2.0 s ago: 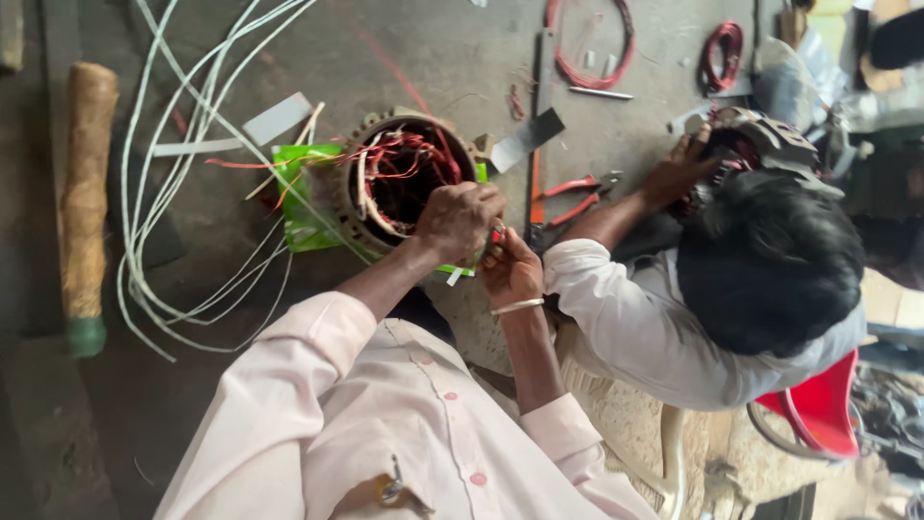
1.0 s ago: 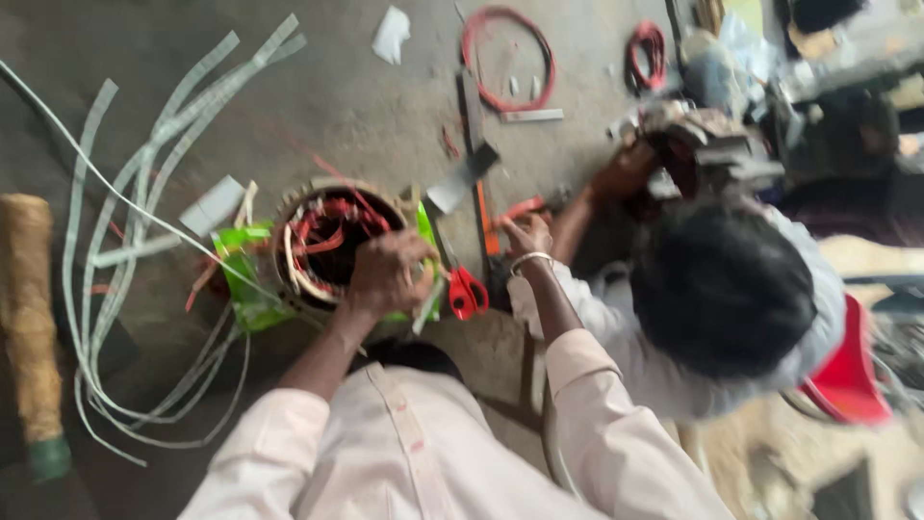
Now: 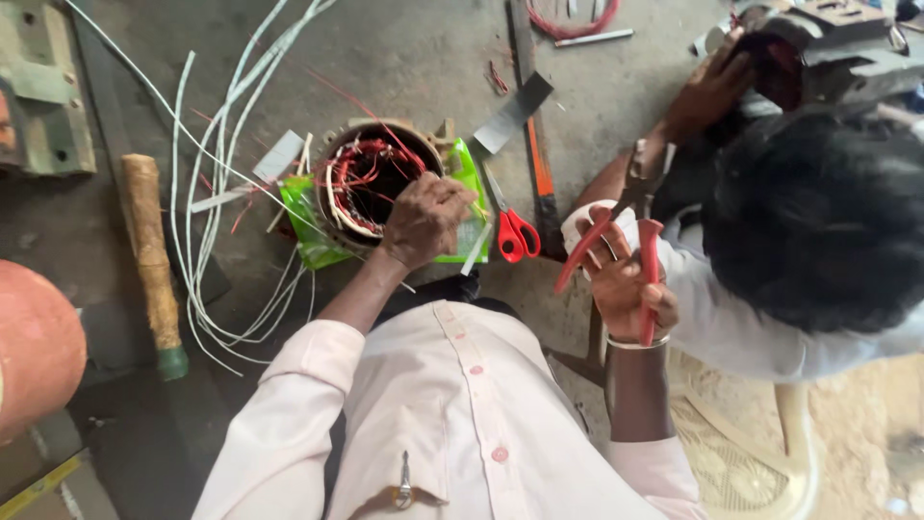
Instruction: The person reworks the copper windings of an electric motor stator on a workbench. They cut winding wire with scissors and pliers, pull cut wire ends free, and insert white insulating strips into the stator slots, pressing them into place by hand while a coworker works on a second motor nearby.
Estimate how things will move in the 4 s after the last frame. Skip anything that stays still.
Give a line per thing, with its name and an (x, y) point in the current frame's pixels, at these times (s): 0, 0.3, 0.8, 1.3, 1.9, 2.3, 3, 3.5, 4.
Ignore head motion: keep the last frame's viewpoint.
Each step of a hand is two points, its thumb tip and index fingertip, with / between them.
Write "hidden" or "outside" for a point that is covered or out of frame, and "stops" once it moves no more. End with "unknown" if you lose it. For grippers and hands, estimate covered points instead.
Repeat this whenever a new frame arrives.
red-handled pliers: (624, 220) (571, 285) (517, 270) (513, 272) (521, 265) (525, 267) (540, 295) (510, 275) (534, 281)
left hand: (468, 213)/(474, 195) (476, 202)/(472, 197) (466, 204)/(475, 202) (463, 208)/(475, 206) (461, 211)/(473, 208) (463, 205)/(473, 207) (462, 215)/(467, 215) (465, 215)/(469, 213) (469, 214)/(474, 209)
right hand: (639, 300)/(629, 280) (557, 300)/(553, 290) (517, 302)/(510, 281) (513, 302)/(507, 279) (531, 308)/(537, 278) (535, 309)/(541, 279) (540, 330)/(529, 326) (516, 312)/(505, 298) (542, 326)/(543, 298)

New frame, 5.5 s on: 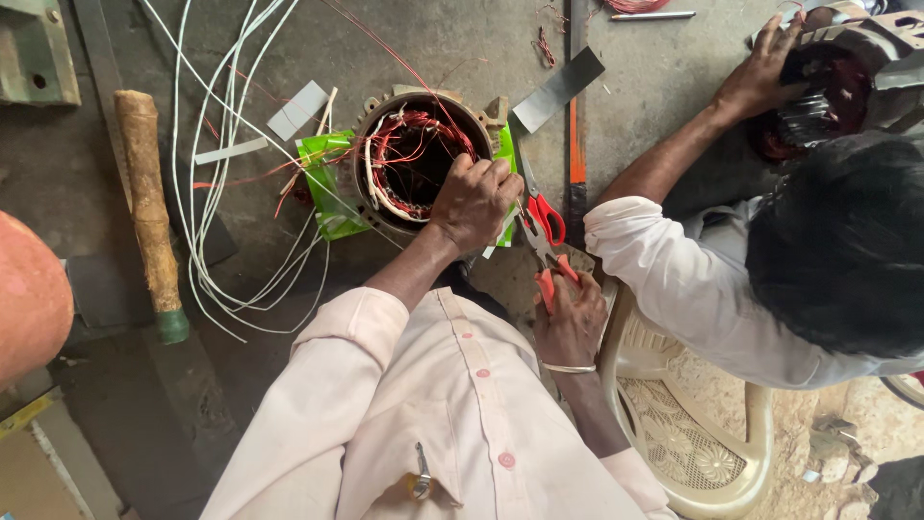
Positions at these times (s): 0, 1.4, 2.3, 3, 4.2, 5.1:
red-handled pliers: (547, 260) (544, 281) (518, 246) (495, 231) (522, 240) (510, 266)
right hand: (539, 299)/(554, 270) (565, 297)/(549, 310) (506, 260)/(493, 241) (489, 241)/(483, 241) (519, 280)/(528, 253) (507, 284)/(500, 277)

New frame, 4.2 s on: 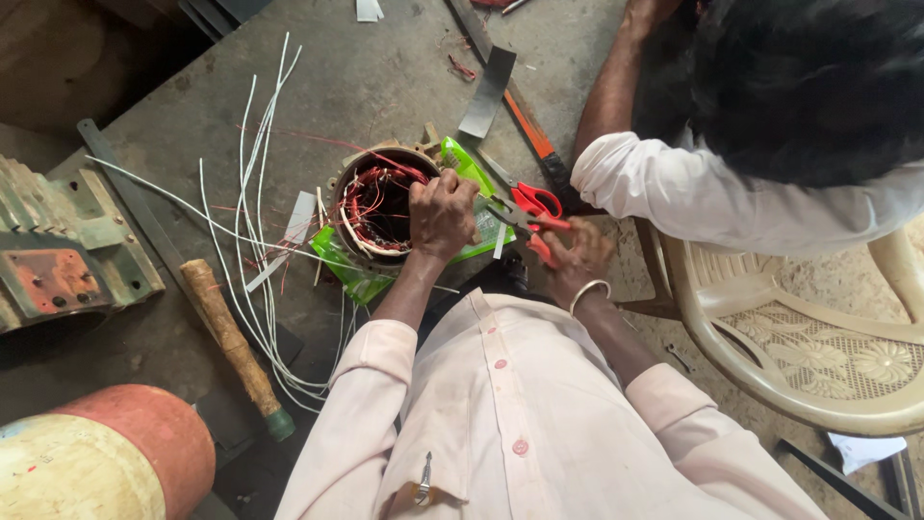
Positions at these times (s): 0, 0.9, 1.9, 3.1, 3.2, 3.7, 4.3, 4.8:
red-handled pliers: (530, 227) (538, 256) (523, 234) (518, 241) (516, 251) (524, 244) (516, 248) (567, 260)
right hand: (546, 264)/(541, 236) (540, 273)/(535, 271) (537, 258)/(530, 233) (525, 266)/(526, 247) (515, 280)/(511, 263) (537, 275)/(534, 248) (518, 278)/(522, 266) (565, 268)/(553, 266)

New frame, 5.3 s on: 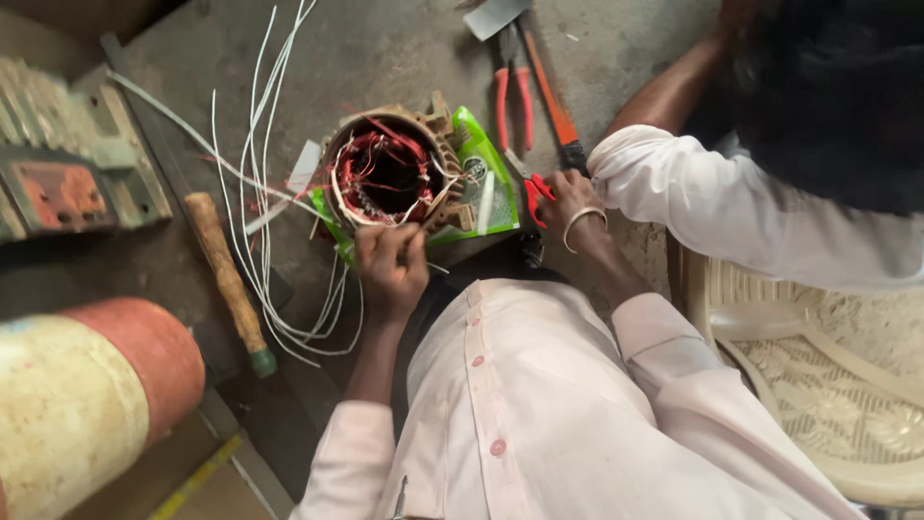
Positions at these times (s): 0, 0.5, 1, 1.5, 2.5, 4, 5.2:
red-handled scissors: (533, 186) (535, 178) (569, 247) (503, 282) (454, 257) (463, 252) (463, 252)
long white insulating sleeve: (267, 189) (267, 189) (317, 210) (339, 227) (258, 192) stops
short white sleeve piece: hidden hidden hidden hidden (419, 293) (495, 186) (492, 192)
white-sleeved stator lead wires: (445, 188) (445, 188) (445, 188) (445, 188) (445, 188) (476, 177) (477, 181)
left hand: (418, 236)/(412, 231) (439, 285)/(435, 283) (442, 269)/(442, 270) (450, 298)/(452, 298) (419, 295)/(420, 296) (479, 179)/(474, 175) (479, 183)/(475, 175)
right hand: (538, 198)/(548, 182) (553, 200)/(555, 160) (582, 271)/(567, 240) (525, 289)/(505, 280) (471, 260)/(462, 245) (506, 192)/(503, 194) (502, 198)/(498, 202)

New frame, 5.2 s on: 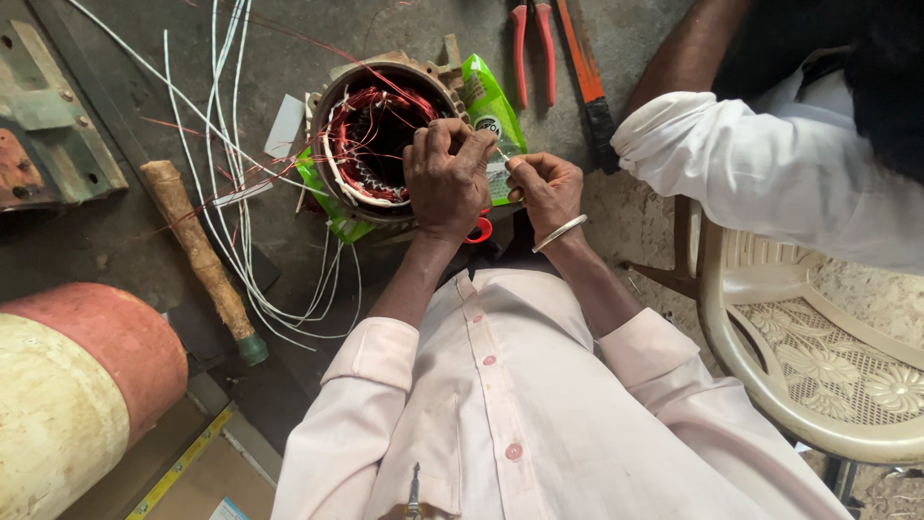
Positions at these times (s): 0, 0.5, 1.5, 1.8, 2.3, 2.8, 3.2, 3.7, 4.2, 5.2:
short white sleeve piece: (502, 155) (501, 151) (494, 145) (494, 140) (494, 140) (500, 137) (503, 127) (457, 109) (456, 103) (455, 90)
white-sleeved stator lead wires: (494, 144) (495, 143) (487, 145) (487, 140) (488, 142) (492, 141) (491, 135) (461, 130) (433, 158) (459, 119)
left hand: (494, 145)/(489, 137) (493, 144)/(491, 136) (488, 142)/(487, 136) (485, 141)/(484, 135) (486, 141)/(485, 137) (493, 136)/(490, 132) (492, 133)/(486, 108) (470, 144)/(464, 134) (430, 186)/(430, 172) (462, 127)/(456, 135)
right hand: (515, 162)/(509, 166) (515, 160)/(507, 165) (506, 147)/(501, 153) (494, 147)/(502, 147) (494, 144)/(500, 146) (514, 137)/(511, 144) (508, 135)/(514, 121) (491, 122)/(462, 124) (462, 157)/(434, 156) (478, 114)/(469, 106)

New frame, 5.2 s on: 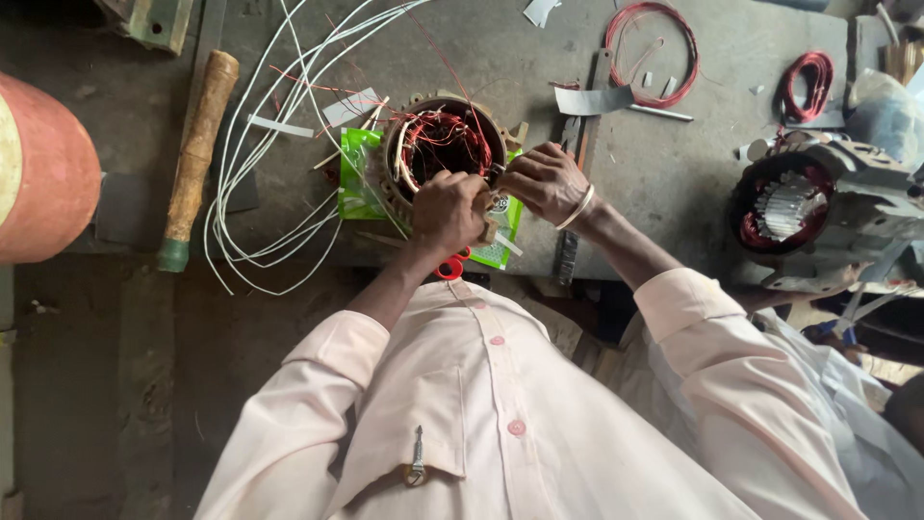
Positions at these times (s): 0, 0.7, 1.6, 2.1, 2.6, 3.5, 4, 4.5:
white-sleeved stator lead wires: (491, 186) (484, 198) (489, 184) (487, 192) (500, 182) (476, 211) (480, 214) (482, 198)
left hand: (486, 195)/(478, 197) (481, 207)/(478, 197) (494, 201)/(486, 189) (481, 202)/(484, 193) (504, 193)/(498, 187) (470, 224)/(452, 218) (466, 226)/(453, 219) (490, 202)/(483, 194)
right hand: (503, 193)/(502, 183) (493, 194)/(494, 186) (497, 190)/(500, 177) (495, 189)/(498, 179) (517, 156)/(506, 153) (482, 195)/(484, 216) (507, 181)/(507, 198) (500, 187)/(489, 176)

